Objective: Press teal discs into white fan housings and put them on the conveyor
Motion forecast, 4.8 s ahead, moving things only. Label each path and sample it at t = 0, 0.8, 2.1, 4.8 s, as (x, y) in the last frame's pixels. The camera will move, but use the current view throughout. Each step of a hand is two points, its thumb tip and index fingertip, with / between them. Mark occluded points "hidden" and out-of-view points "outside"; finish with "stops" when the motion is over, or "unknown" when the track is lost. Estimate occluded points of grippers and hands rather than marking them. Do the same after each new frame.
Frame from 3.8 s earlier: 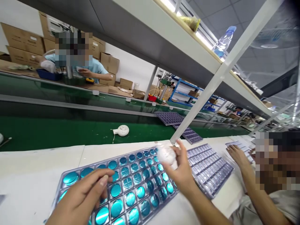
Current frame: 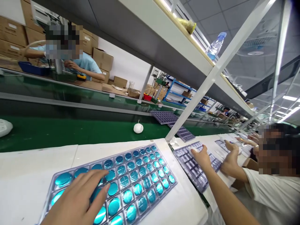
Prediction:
white round fan housing: (197, 150) (72, 174) (92, 182) (102, 172)
left hand: (107, 185)/(109, 172) (63, 162)/(83, 155) (82, 174)/(88, 164) (112, 158)/(112, 157)
right hand: (193, 147)/(200, 144) (113, 172)/(113, 175) (104, 183)/(104, 184) unknown

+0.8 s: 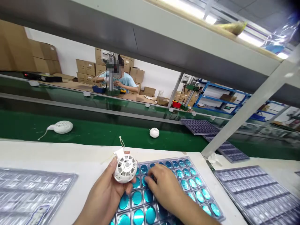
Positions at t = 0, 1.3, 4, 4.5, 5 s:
white round fan housing: (126, 168) (137, 179) (139, 171) (138, 154) (137, 134)
left hand: (119, 157)/(129, 154) (130, 170)/(131, 162) (147, 161)/(147, 160) unknown
right hand: (149, 175)/(149, 178) (146, 184)/(145, 184) unknown

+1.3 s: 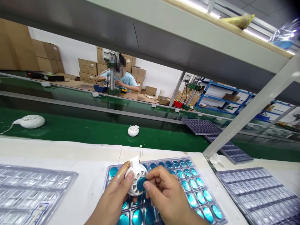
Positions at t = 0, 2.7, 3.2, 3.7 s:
white round fan housing: (136, 179) (140, 171) (138, 154) (137, 134)
left hand: (129, 170)/(131, 161) (148, 161)/(147, 160) unknown

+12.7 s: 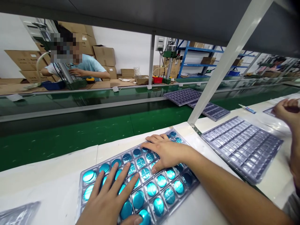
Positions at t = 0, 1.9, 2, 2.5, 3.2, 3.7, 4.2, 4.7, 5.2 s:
left hand: (136, 212)/(140, 176) (132, 190)/(127, 160) (133, 180)/(127, 153) (120, 141)/(115, 135) (117, 142)/(112, 141) (117, 142)/(112, 142) (116, 142)/(111, 142) (109, 140)/(107, 141) (114, 143)/(109, 144)
right hand: (152, 174)/(140, 147) (148, 134)/(148, 137) (144, 126)/(144, 128) (138, 128)/(140, 125) (141, 131)/(142, 129) (140, 131)/(143, 130) stops

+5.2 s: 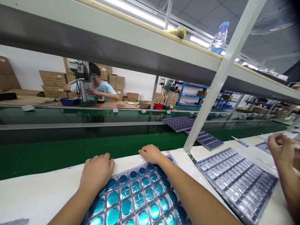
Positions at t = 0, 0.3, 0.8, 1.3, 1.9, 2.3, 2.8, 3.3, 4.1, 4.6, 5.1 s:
left hand: (114, 162)/(109, 162) (114, 162)/(109, 163) (114, 162)/(109, 163) (116, 161)/(109, 164) (111, 158)/(110, 163) (109, 158)/(110, 161) (109, 162)/(111, 164) (109, 165)/(110, 166) (109, 166)/(110, 166) (110, 166)/(109, 166) (112, 165)/(110, 165)
right hand: (139, 154)/(142, 154) (140, 154)/(142, 153) (140, 155)/(142, 154) (140, 155)/(142, 154) (139, 156)/(143, 156) (138, 154)/(144, 158) stops

